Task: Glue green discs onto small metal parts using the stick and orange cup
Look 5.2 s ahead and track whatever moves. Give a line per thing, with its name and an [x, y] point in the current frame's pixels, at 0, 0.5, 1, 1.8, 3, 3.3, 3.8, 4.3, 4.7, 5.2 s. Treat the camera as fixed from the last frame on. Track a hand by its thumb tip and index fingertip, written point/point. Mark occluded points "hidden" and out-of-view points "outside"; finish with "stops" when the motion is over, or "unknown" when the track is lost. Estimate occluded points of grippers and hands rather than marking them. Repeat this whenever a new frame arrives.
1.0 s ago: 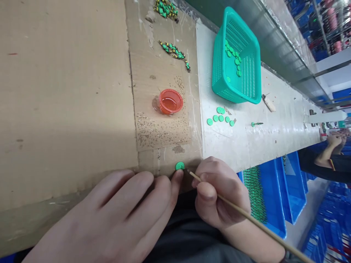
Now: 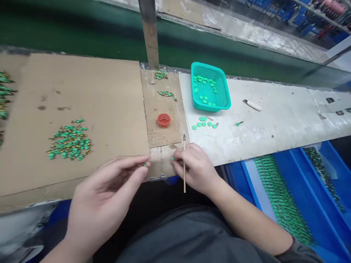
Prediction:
wooden glue stick with needle tip: [184, 164] [213, 153] [211, 141] [212, 141] [207, 144] [205, 144] [195, 145] [189, 144] [188, 143] [182, 138]
small green and gold part: [145, 165] [162, 164] [177, 158] [178, 158] [179, 159] [179, 159] [179, 159] hidden hidden hidden
left hand: [148, 167]/[148, 158] [165, 166]/[158, 162] [175, 157]/[177, 158] [174, 158]/[180, 158] [176, 160]/[179, 159] stops
right hand: [175, 160]/[174, 163] [210, 157]/[200, 148] [208, 144]/[203, 144] [208, 144]/[204, 145] [202, 150]/[206, 156] [200, 148]/[204, 155] [189, 153]/[188, 155] [185, 151]/[183, 154] [185, 151]/[181, 153] [179, 147]/[176, 149]

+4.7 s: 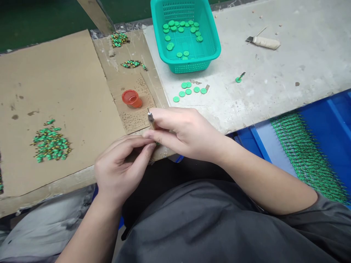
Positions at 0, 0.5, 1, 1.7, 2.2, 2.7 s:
wooden glue stick with needle tip: [151, 121] [143, 117] [158, 129] [154, 136] [190, 115] [190, 121]
green disc: hidden hidden hidden hidden [158, 141] [139, 198]
small green and gold part: hidden hidden hidden hidden [156, 142] [127, 189]
left hand: [151, 145]/[154, 142] [151, 143]/[153, 144] [151, 143]/[153, 142] [149, 144]/[152, 144] [150, 144]/[154, 143] [111, 188]/[128, 177]
right hand: [145, 132]/[145, 136] [140, 129]/[139, 132] [149, 138]/[153, 142] [145, 140]/[147, 143] [172, 120]/[181, 130] [180, 120]/[187, 128]

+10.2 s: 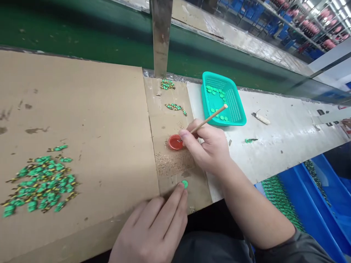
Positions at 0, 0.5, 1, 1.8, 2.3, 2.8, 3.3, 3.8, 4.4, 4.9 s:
wooden glue stick with needle tip: [203, 123] [200, 124] [239, 195] [234, 218] [217, 122] [203, 123] [245, 211] [236, 215] [233, 209] [212, 216]
green disc: [185, 184] [185, 184] [185, 184] [185, 184] [185, 184] [185, 184] [185, 184] [185, 184] [185, 184] [186, 196]
left hand: [181, 207]/[186, 193] [181, 207]/[186, 192] [181, 207]/[185, 194] [181, 213]/[183, 205] [179, 209]/[186, 195] [180, 209]/[186, 194] [180, 210]/[186, 196] [182, 210]/[186, 198] [184, 214]/[188, 197] [162, 242]/[171, 220]
right hand: [180, 132]/[188, 148] [176, 132]/[184, 148] [201, 185]/[198, 190] [192, 197]/[187, 201] [183, 132]/[187, 147] [176, 132]/[183, 148] [202, 184]/[196, 192] [197, 192]/[193, 200] [207, 187]/[197, 184] [189, 202]/[187, 204]

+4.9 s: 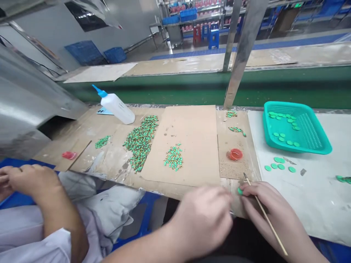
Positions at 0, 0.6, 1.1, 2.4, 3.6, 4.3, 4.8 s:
wooden glue stick with needle tip: [264, 213] [276, 211] [255, 201] [296, 189] [306, 179] [269, 171] [257, 169]
green disc: [240, 191] [242, 185] [245, 188] [242, 184] stops
left hand: [223, 203]/[229, 197] [166, 116]/[157, 123] unknown
right hand: [243, 195]/[242, 194] [260, 196]/[259, 196] [244, 186]/[243, 188] [292, 184]/[276, 161] [302, 184]/[303, 167] [267, 183]/[261, 185] [260, 182]/[252, 181]

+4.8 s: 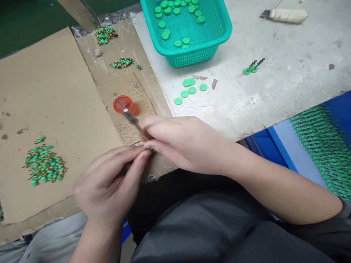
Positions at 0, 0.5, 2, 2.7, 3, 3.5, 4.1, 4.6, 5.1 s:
wooden glue stick with needle tip: [137, 125] [122, 136] [182, 116] [224, 131] [292, 135] [312, 131] [302, 204] [190, 108] [87, 66]
green disc: [153, 150] [153, 150] [153, 150] [163, 150] [198, 114] [237, 74] stops
small green and gold part: [151, 150] hidden [149, 148] [158, 146] [199, 108] [243, 67] stops
green disc: [178, 101] [178, 101] [178, 101] [178, 101] [178, 101] [175, 98] [153, 144] [150, 149] [155, 149]
left hand: [146, 154]/[149, 150] [145, 155]/[147, 150] [144, 151]/[147, 150] [166, 142]/[161, 142] [245, 60]/[242, 66] [181, 103]/[181, 105] [147, 152]/[147, 161] [140, 164]/[145, 152] [145, 175]/[156, 166]
right hand: [148, 144]/[138, 148] [145, 147]/[126, 147] [162, 133]/[161, 136] [210, 140]/[208, 144] [279, 140]/[271, 144] [308, 140]/[284, 128] [278, 181]/[260, 190] [153, 103]/[131, 101] [58, 87]/[96, 107]

